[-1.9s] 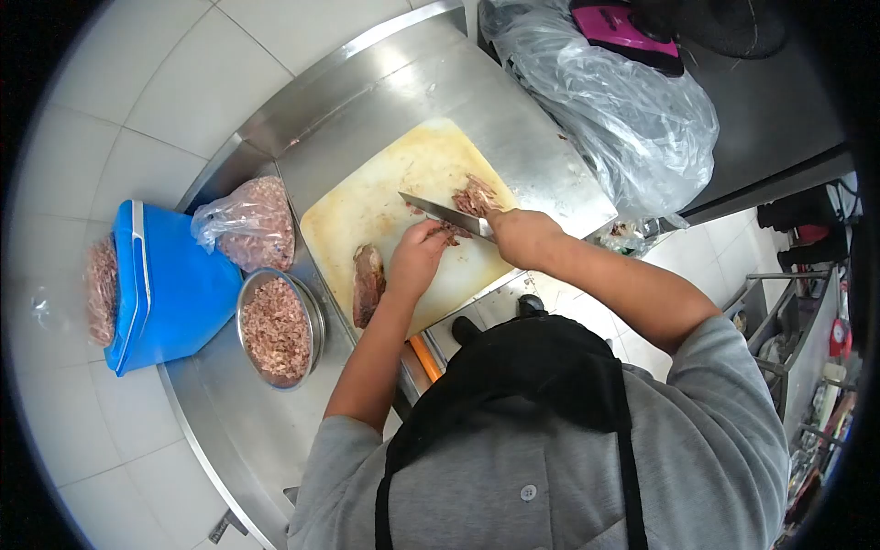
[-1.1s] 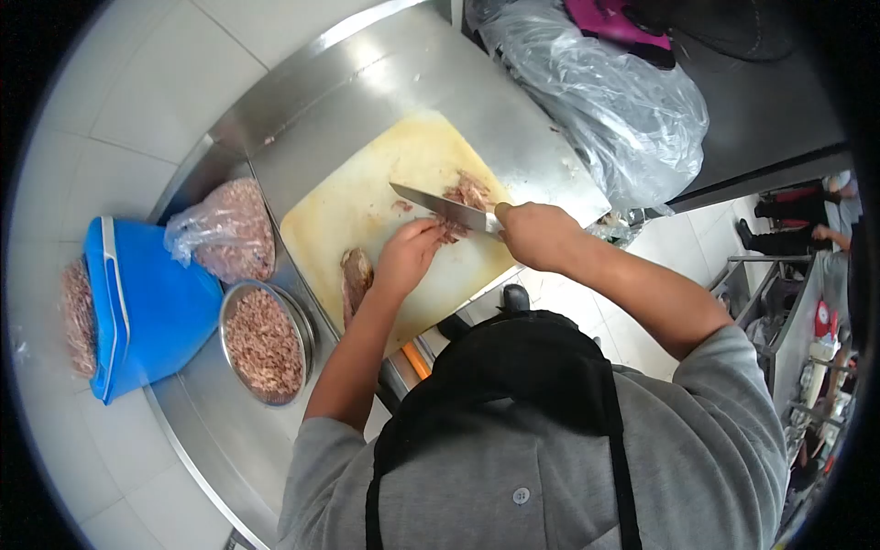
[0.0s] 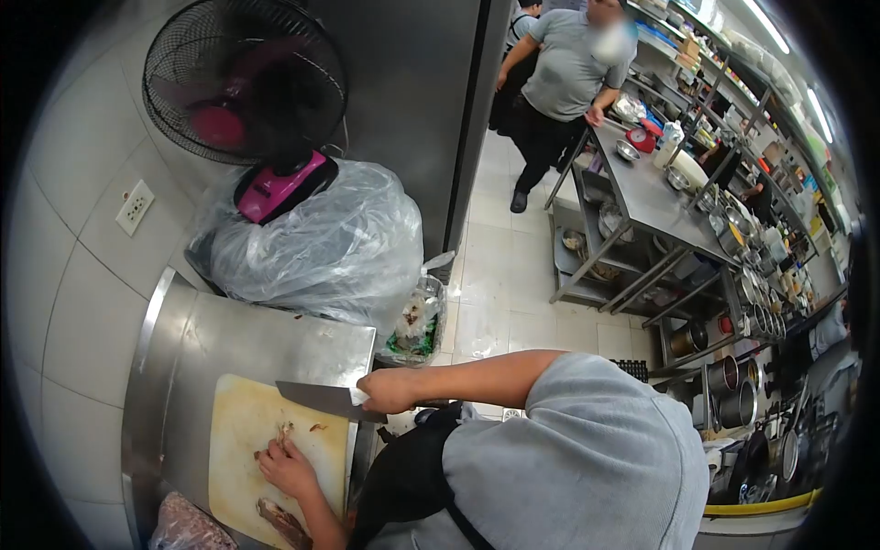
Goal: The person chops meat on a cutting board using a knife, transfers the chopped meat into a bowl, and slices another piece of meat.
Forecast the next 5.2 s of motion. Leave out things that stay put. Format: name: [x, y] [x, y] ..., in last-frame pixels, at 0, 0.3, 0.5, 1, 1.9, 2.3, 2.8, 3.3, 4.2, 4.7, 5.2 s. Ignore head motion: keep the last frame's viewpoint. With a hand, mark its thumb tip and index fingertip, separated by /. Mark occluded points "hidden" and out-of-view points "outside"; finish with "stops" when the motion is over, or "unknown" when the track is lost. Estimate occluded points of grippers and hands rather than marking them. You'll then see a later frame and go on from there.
large kitchen knife: [341, 401] [333, 395] [362, 383] [348, 395] [347, 419] [326, 411] [284, 431] [302, 435] [288, 442] [301, 450] [285, 454]
left hand: [287, 443]/[272, 443] [284, 433]/[274, 444] [281, 445]/[265, 447] [293, 458]/[269, 452] [302, 447]/[272, 452] [299, 437]/[285, 433] [295, 442]/[289, 440] [296, 445]/[289, 441] [289, 456]/[285, 456] [293, 460]/[287, 458] [298, 463]/[292, 462]
right hand: [365, 410]/[373, 396] [362, 403]/[373, 391] [374, 393]/[391, 381] [378, 408]/[378, 388] [367, 421]/[373, 404] [348, 413]/[359, 397] [311, 423]/[311, 417] [331, 430]/[333, 425] [318, 435]/[318, 428] [336, 445]/[334, 438] [319, 449]/[314, 441]

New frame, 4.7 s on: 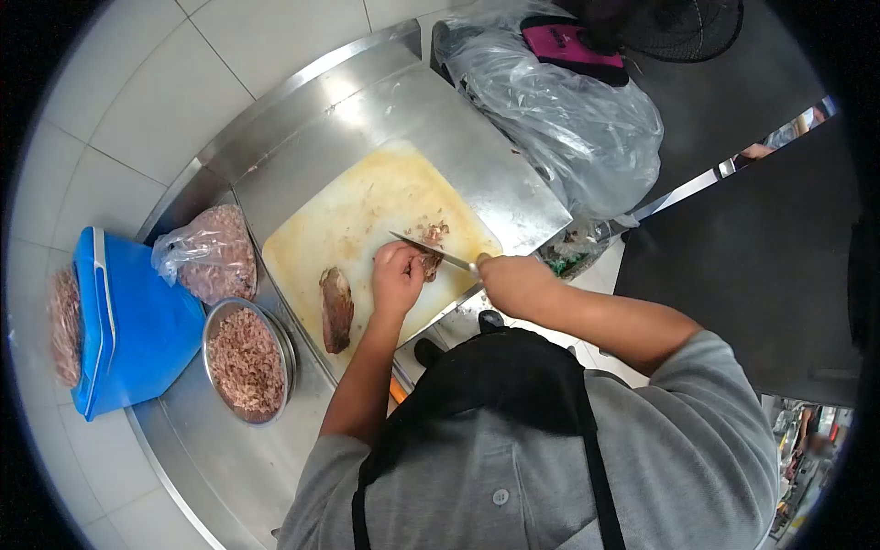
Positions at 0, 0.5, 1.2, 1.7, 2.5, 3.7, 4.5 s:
large kitchen knife: [451, 258] [425, 248] [430, 254] [418, 244] [411, 255] [413, 271] [418, 280]
left hand: [415, 260]/[412, 253] [418, 266]/[414, 261] [394, 257]/[390, 251] [422, 266]/[403, 247] [409, 270]/[404, 263] [393, 276]/[391, 273] [387, 287]/[388, 283]
right hand: [493, 281]/[492, 274] [467, 270]/[464, 260] [472, 270]/[468, 263] [461, 271]/[451, 254] [449, 272]/[449, 264] [455, 285]/[454, 278] [464, 298]/[461, 290]

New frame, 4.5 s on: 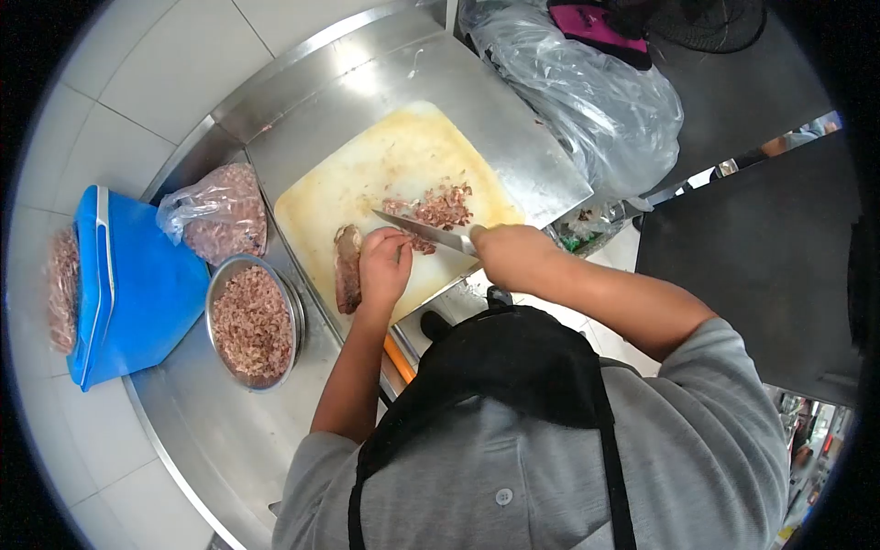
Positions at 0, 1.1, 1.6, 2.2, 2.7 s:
large kitchen knife: [443, 236] [451, 256] [448, 245] [508, 193] [496, 205]
pile of cut meat strips and bits: [435, 214] [435, 213] [435, 213] [455, 202] [449, 205]
left hand: [407, 246]/[408, 242] [404, 260]/[404, 257] [394, 262]/[382, 243] [474, 211]/[426, 183] [467, 209]/[419, 189]
right hand: [491, 257]/[487, 249] [500, 273]/[495, 267] [487, 257]/[493, 249] [519, 197]/[533, 210] [509, 213]/[523, 225]

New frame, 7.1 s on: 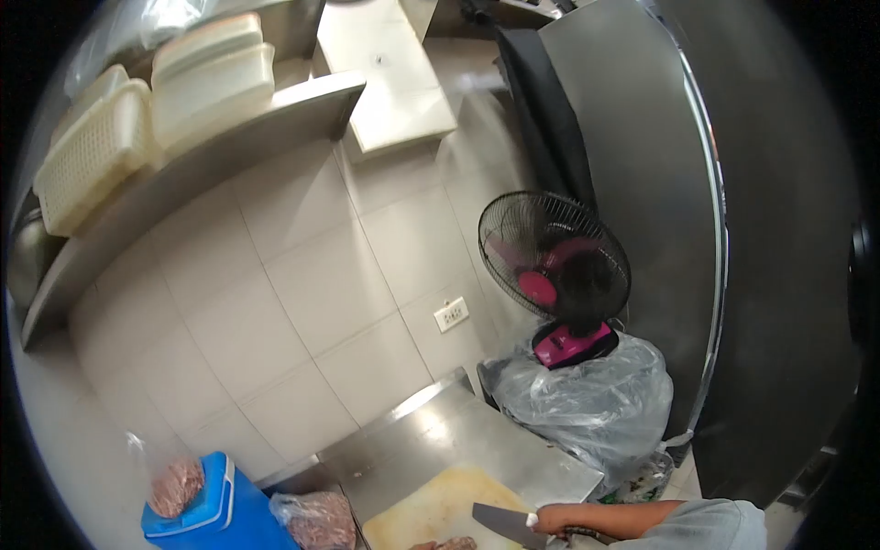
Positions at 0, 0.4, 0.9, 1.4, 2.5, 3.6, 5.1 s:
large kitchen knife: [516, 527] [516, 523] [513, 524] [516, 523] [512, 523] [515, 519] [490, 528]
left hand: outside/[449, 549] outside outside outside/[414, 541] outside/[464, 548] [453, 545]/[455, 536] [464, 547]/[459, 540]
right hand: [527, 531]/[548, 533] [525, 519]/[535, 513] [532, 528]/[539, 519] [532, 529]/[540, 526] [535, 536]/[539, 536] [541, 530]/[540, 525] [520, 527]/[527, 522]

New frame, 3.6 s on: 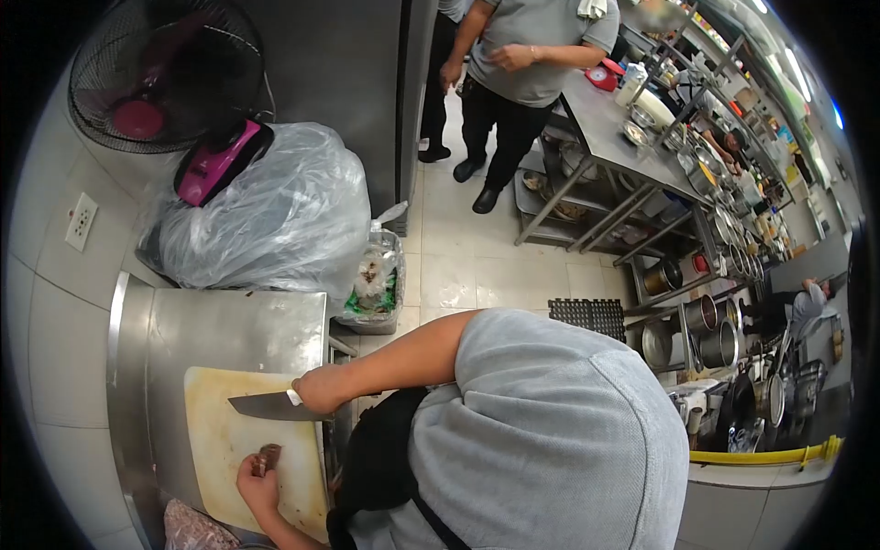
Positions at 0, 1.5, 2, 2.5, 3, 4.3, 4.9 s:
large kitchen knife: [280, 406] [269, 440] [270, 449] [258, 455] [258, 461] [255, 468] [264, 472]
left hand: [268, 468]/[259, 457] [276, 466]/[264, 465] [273, 464]/[265, 462] [273, 466]/[269, 464] [275, 469]/[270, 466] [270, 477]/[263, 476] [269, 480]/[262, 478]
right hand: [313, 400]/[307, 391] [291, 422]/[292, 411] [293, 430]/[291, 425] [284, 439]/[279, 433] [285, 444]/[279, 440] [280, 455]/[277, 449] [291, 462]/[286, 456]

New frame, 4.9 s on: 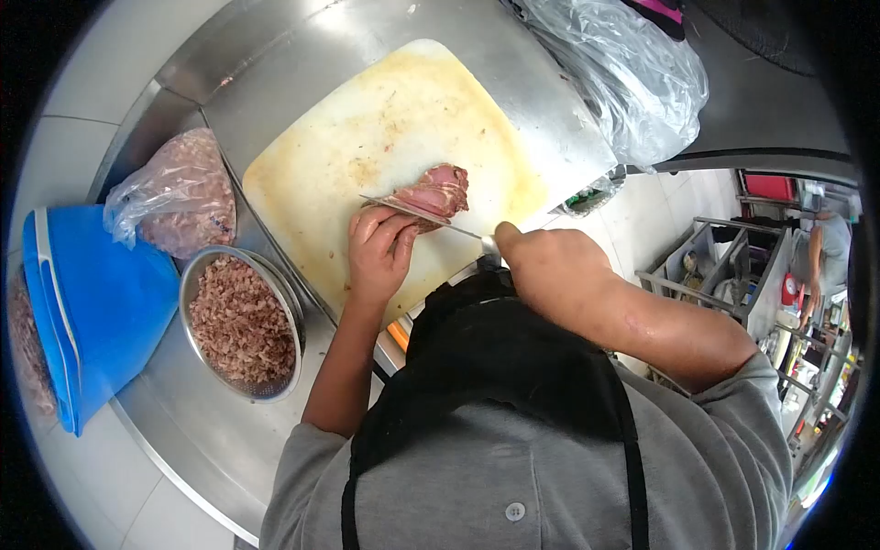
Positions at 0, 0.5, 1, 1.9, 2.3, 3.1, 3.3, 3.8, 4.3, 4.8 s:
large kitchen knife: [451, 225] [454, 232] [438, 228] [436, 237] [414, 224] [429, 239] [410, 232] [482, 163] [502, 161] [504, 162]
oblong chunk of cooked meat: [415, 205] [413, 205] [412, 203] [411, 201] [414, 201] [414, 202] [411, 203] [427, 195] [434, 196] [425, 196]
left hand: [412, 228]/[410, 219] [407, 229]/[407, 220] [401, 229]/[399, 222] [390, 239]/[391, 232] [389, 238]/[387, 232] [386, 239]/[385, 235] [385, 240]/[384, 236] [442, 213]/[433, 188] [442, 223]/[415, 178] [457, 191]/[462, 174]
right hand: [519, 258]/[512, 244] [510, 264]/[509, 249] [497, 256]/[487, 242] [498, 258]/[493, 246] [482, 247]/[477, 237] [492, 259]/[485, 248] [464, 251]/[457, 241] [528, 195]/[538, 187] [560, 186]/[549, 178] [567, 183]/[558, 177]

